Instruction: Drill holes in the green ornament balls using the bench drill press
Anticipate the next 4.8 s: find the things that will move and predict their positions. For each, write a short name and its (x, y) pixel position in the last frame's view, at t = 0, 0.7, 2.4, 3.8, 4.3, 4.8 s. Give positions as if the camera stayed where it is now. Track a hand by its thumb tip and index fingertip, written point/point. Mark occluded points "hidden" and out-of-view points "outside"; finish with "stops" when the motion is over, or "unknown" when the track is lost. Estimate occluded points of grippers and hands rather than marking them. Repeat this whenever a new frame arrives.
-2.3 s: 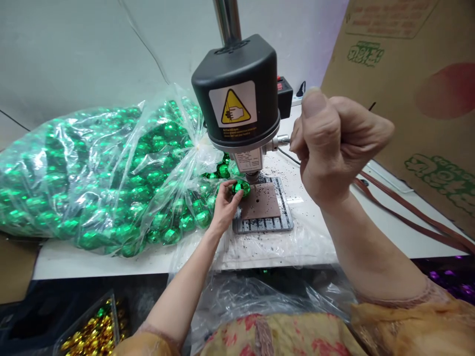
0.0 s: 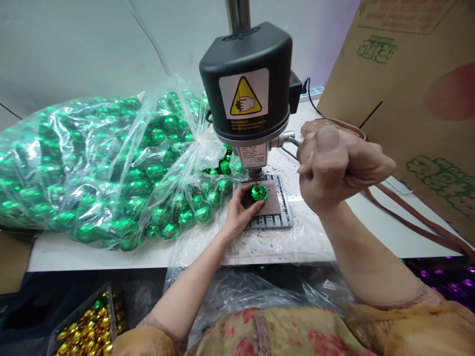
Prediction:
drill press feed lever: (296, 144) (295, 150) (298, 133) (302, 132) (300, 134) (297, 142)
green ornament ball: hidden hidden (243, 192) (257, 192) stops
left hand: (265, 200)/(255, 186) (264, 200)/(255, 186) (233, 187)/(237, 182) (264, 201)/(255, 183) stops

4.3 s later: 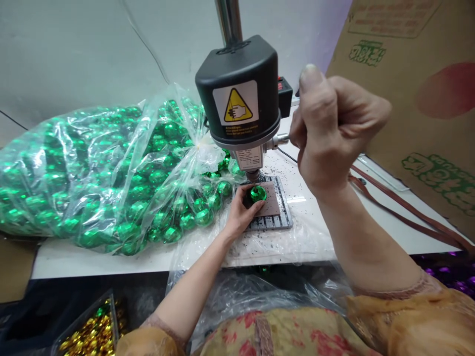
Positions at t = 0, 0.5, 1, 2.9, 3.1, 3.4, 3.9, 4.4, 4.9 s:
drill press feed lever: (288, 137) (288, 144) (289, 148) (289, 137) (290, 135) (289, 140) (290, 138) stops
green ornament ball: hidden hidden hidden (226, 165) (224, 182) (235, 194) (238, 202) (251, 192) (260, 194)
left hand: (265, 200)/(254, 186) (264, 200)/(255, 186) (264, 200)/(255, 186) (233, 171)/(232, 160) (228, 177)/(226, 169) (230, 182)/(236, 182) (229, 186)/(240, 186) (251, 194)/(244, 182) (261, 199)/(252, 185)
right hand: (317, 67)/(298, 138) (306, 134)/(301, 174) (298, 156)/(308, 188) (301, 79)/(298, 142) (303, 81)/(299, 143) (303, 82)/(299, 144) (307, 89)/(299, 147) (308, 88)/(298, 147) (304, 91)/(299, 149)

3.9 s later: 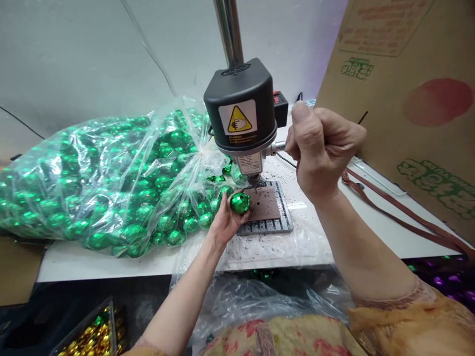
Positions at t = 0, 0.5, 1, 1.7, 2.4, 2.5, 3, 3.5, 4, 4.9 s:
green ornament ball: (240, 203) (251, 194) (260, 196) (258, 195) (255, 196) (255, 196) (253, 202) (251, 291) hidden hidden
left hand: (231, 190)/(242, 191) (252, 198)/(245, 187) (262, 203)/(254, 189) (264, 205)/(256, 190) (265, 205)/(255, 191) (264, 205)/(255, 190) (263, 209)/(250, 197) (233, 202)/(240, 198) (231, 174)/(227, 175) (249, 195)/(242, 187)
right hand: (295, 107)/(292, 153) (294, 107)/(291, 154) (293, 109)/(292, 155) (298, 142)/(294, 178) (285, 169)/(301, 191) (284, 173)/(298, 193) (285, 99)/(289, 148) (292, 99)/(292, 147) (291, 105)/(293, 151) (295, 102)/(293, 152)

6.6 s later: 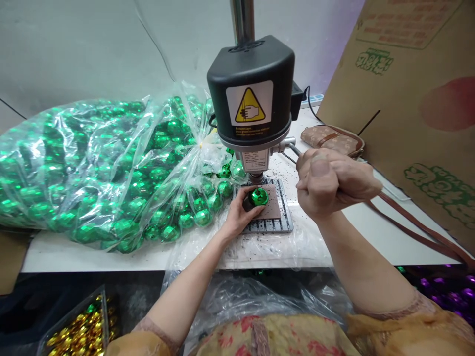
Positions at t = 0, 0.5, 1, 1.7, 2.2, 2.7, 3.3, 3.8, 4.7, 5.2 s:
drill press feed lever: (295, 150) (295, 152) (300, 144) (296, 143) (298, 142) (301, 143) (302, 141) (301, 141) hidden hidden
green ornament ball: (260, 198) (260, 198) (256, 204) (258, 296) hidden hidden hidden hidden hidden hidden
green ornament ball: hidden hidden hidden hidden (222, 174) (238, 194) (247, 194) (257, 196) stops
left hand: (265, 205)/(257, 188) (265, 204)/(257, 188) (261, 208)/(251, 193) (229, 179)/(232, 172) (223, 172)/(222, 166) (230, 185)/(236, 182) (251, 194)/(245, 182) (263, 202)/(254, 187) stops
right hand: (307, 156)/(315, 188) (298, 172)/(311, 197) (325, 58)/(313, 135) (324, 70)/(309, 136) (325, 69)/(309, 140) (326, 67)/(309, 139) (326, 71)/(312, 142) (323, 75)/(311, 142) unknown

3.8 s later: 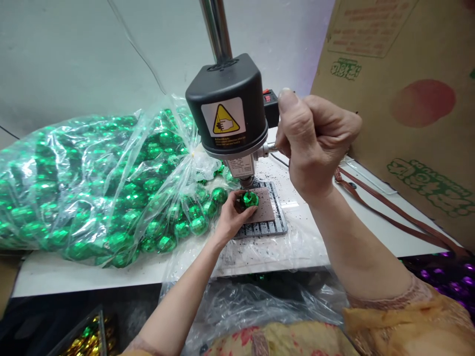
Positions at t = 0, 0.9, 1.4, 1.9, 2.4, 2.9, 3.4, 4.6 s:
green ornament ball: (250, 201) (253, 201) (253, 202) (253, 202) (261, 269) hidden hidden hidden
green ornament ball: hidden hidden hidden hidden hidden hidden (217, 168) (240, 194)
left hand: (257, 206)/(247, 192) (259, 208)/(250, 192) (259, 208)/(251, 192) (259, 207)/(250, 192) (244, 238)/(243, 224) (230, 171)/(231, 166) (226, 169)/(225, 166) (243, 196)/(235, 188)

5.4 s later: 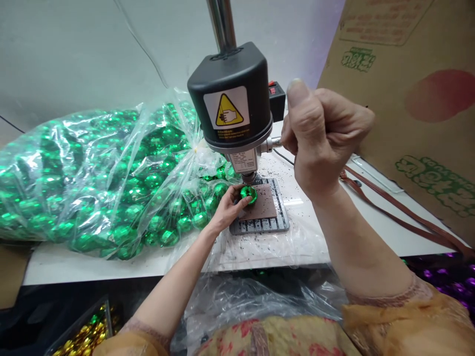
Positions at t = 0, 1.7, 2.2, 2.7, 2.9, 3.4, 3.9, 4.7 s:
green ornament ball: (248, 195) (255, 198) (254, 198) (261, 258) (254, 287) hidden hidden hidden
green ornament ball: hidden hidden hidden hidden hidden hidden (231, 197) (246, 194)
left hand: (251, 196)/(246, 186) (260, 205)/(253, 188) (260, 204)/(252, 188) (264, 270)/(265, 248) (233, 212)/(239, 205) (229, 178)/(230, 170) (223, 187)/(229, 186) (250, 198)/(239, 188)

